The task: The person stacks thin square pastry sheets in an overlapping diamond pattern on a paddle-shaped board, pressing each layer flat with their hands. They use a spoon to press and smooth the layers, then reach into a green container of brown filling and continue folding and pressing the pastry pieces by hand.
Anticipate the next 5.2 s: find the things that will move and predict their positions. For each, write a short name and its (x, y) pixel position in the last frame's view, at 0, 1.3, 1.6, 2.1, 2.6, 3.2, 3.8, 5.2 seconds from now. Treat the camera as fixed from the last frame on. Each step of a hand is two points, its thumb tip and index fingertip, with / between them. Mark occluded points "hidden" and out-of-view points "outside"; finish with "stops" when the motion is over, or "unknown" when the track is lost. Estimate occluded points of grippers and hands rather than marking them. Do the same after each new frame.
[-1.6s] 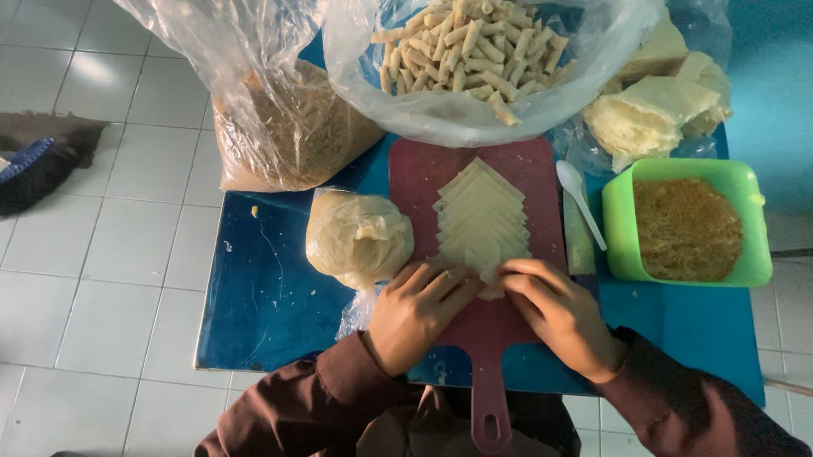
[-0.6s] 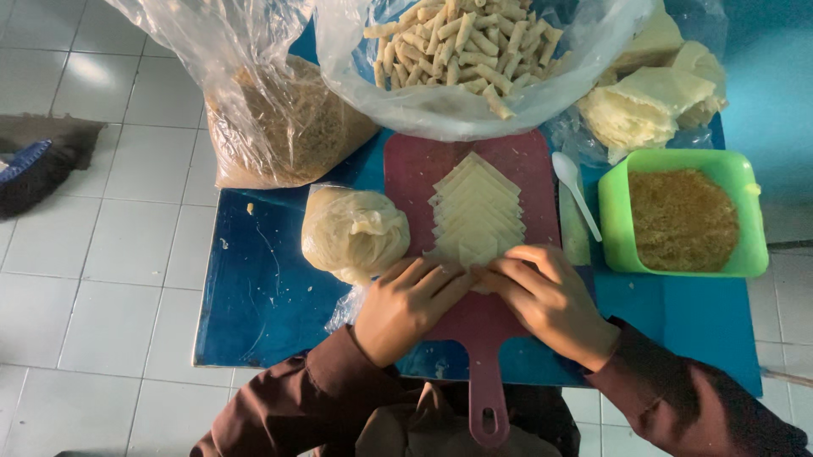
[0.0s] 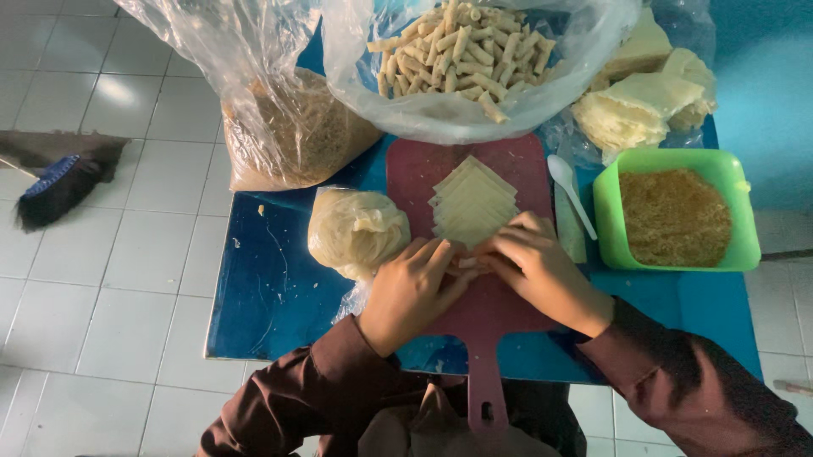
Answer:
green plastic container of brown filling: (676, 211) (676, 211) (676, 211) (676, 211) (676, 211) (676, 211) (676, 211) (648, 207)
thin pastry wrapper: (469, 258) (477, 259) (479, 257) (478, 246) (479, 238) (482, 225) (510, 204) hidden
left hand: (467, 277)/(456, 255) (470, 266)/(468, 250) (453, 276)/(466, 247) (461, 270)/(469, 228) (456, 270)/(467, 234) (460, 254)/(463, 209) (463, 251)/(452, 237) (454, 251)/(442, 239)
right hand: (483, 265)/(481, 251) (490, 264)/(490, 247) (495, 272)/(492, 254) (503, 259)/(492, 248) (500, 246)/(493, 235) (509, 241)/(493, 226) (525, 209)/(521, 202) (641, 149)/(636, 138)

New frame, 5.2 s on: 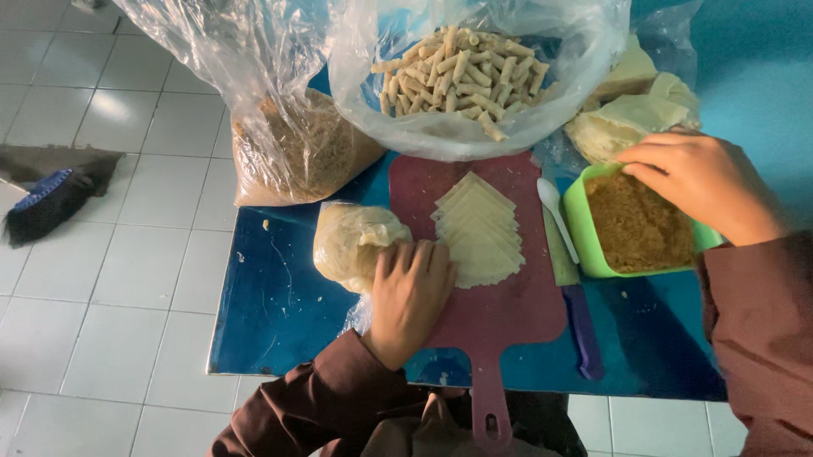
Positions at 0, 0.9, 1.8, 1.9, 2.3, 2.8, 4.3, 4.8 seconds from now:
left hand: (453, 264)/(442, 253) (451, 264)/(436, 251) (456, 265)/(452, 247) (457, 263)/(451, 250) (466, 263)/(454, 255) (468, 265)/(456, 250) (461, 300)/(482, 273) (455, 301)/(479, 269)
right hand: (631, 166)/(625, 155) (617, 217)/(613, 185) (552, 239)/(554, 232) (501, 257)/(502, 245) (496, 270)/(483, 253) (490, 265)/(494, 254) (497, 272)/(493, 258) (509, 278)/(506, 264)

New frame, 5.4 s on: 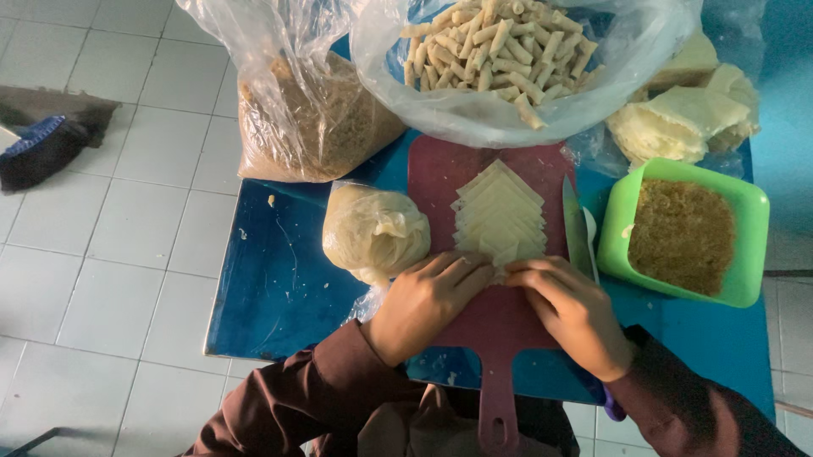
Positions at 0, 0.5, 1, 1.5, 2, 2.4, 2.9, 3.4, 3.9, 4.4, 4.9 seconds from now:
thin pastry wrapper: (500, 267) (499, 263) (495, 266) (497, 261) (496, 258) (495, 258) (494, 253) (495, 254) (493, 243) (498, 235) (505, 213)
left hand: (465, 293)/(489, 266) (466, 295)/(490, 266) (470, 288)/(486, 267) (486, 264)/(486, 248) (488, 257)/(482, 244) (475, 274)/(486, 257) (488, 261)/(485, 249) (472, 278)/(486, 252) (474, 265)/(485, 226) (487, 256)/(496, 205) (470, 247)/(475, 222)
right hand: (527, 293)/(511, 280) (526, 290)/(508, 276) (531, 290)/(503, 267) (497, 294)/(504, 241) (503, 266)/(503, 221) (513, 272)/(504, 256) (508, 268)/(503, 252) (514, 275)/(506, 254) (521, 264)/(509, 241) (521, 259)/(507, 236) (512, 227)/(514, 201)

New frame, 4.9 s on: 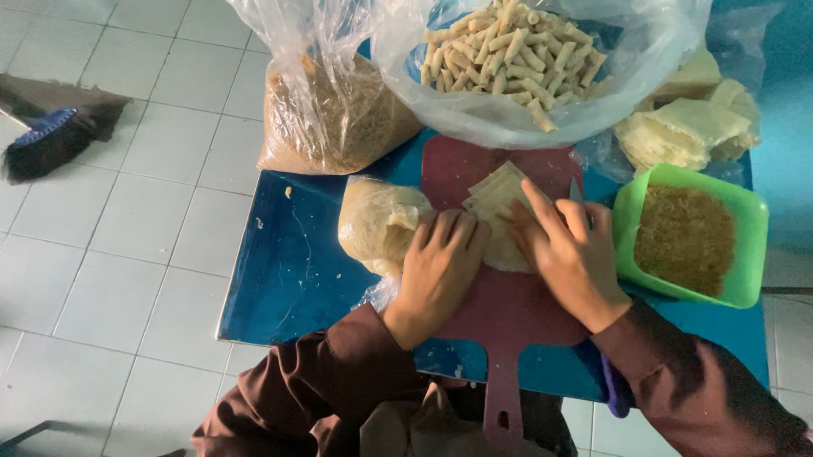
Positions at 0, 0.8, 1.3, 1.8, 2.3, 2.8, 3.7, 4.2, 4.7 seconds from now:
thin pastry wrapper: (511, 217) (558, 14) stops
left hand: (476, 248)/(481, 224) (475, 251)/(477, 234) (478, 242)/(472, 235) (475, 247)/(483, 217) (483, 246)/(485, 218) (480, 246)/(483, 218) (485, 248)/(489, 222) (493, 250)/(491, 228) (484, 271)/(501, 249)
right hand: (517, 231)/(520, 205) (670, 192)/(677, 188) (651, 213)/(656, 213) (639, 209)/(645, 206) (510, 261)/(505, 242) (501, 266)/(501, 246) (517, 257)/(511, 241) (524, 259)/(516, 243) (542, 264)/(548, 255)

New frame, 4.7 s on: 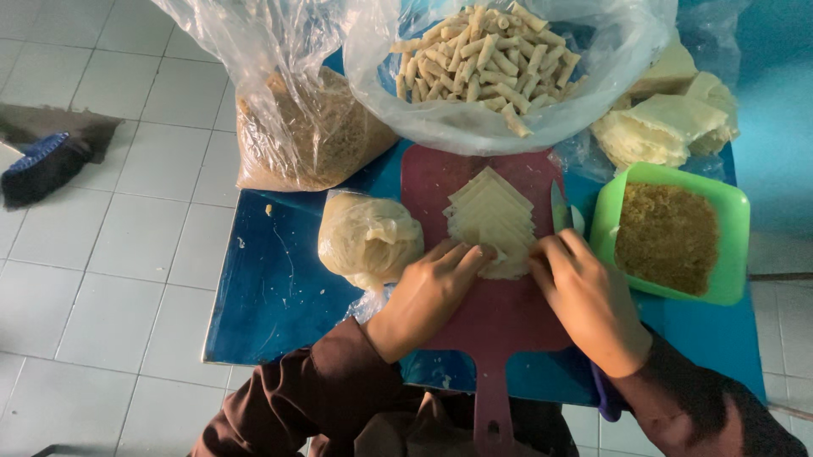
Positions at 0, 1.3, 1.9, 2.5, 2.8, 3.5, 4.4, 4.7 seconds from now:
thin pastry wrapper: (500, 259) (491, 256) (485, 258) (491, 262) (485, 252) (492, 250) stops
left hand: (473, 276)/(488, 253) (462, 288)/(482, 262) (458, 292)/(479, 264) (466, 281)/(481, 262) (479, 260)/(475, 249) (479, 259)/(482, 244) (480, 248)/(477, 232) (468, 261)/(482, 239)
right hand: (532, 265)/(537, 256) (526, 293)/(498, 269) (527, 293)/(492, 260) (501, 294)/(496, 256) (497, 268)/(494, 252) (509, 258)/(505, 246) stops

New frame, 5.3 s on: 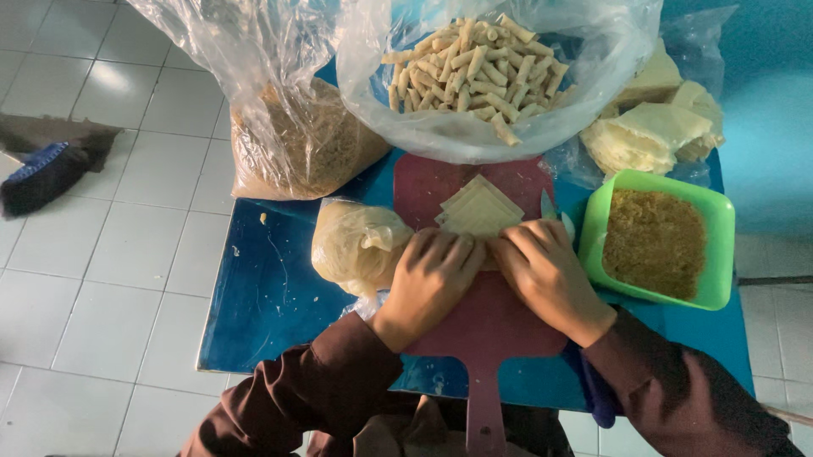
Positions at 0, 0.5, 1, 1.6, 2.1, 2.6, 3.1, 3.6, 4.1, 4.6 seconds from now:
thin pastry wrapper: (488, 250) (491, 236) (480, 226) (498, 207) (509, 43) hidden hidden hidden hidden hidden
left hand: (469, 265)/(478, 239) (469, 260)/(479, 219) (459, 258)/(466, 226) (466, 263)/(470, 247) (461, 263)/(470, 238) (448, 257)/(448, 240) (454, 249)/(454, 240) (462, 244)/(459, 222) (465, 249)/(463, 229) (465, 249)/(459, 229)
right hand: (501, 261)/(495, 242) (513, 260)/(505, 242) (514, 255)/(493, 224) (513, 214)/(510, 200) (599, 138)/(610, 116) (637, 231)/(639, 210) (651, 217)/(655, 214) (496, 249)/(492, 239) (495, 258)/(489, 241) (496, 261)/(487, 245)

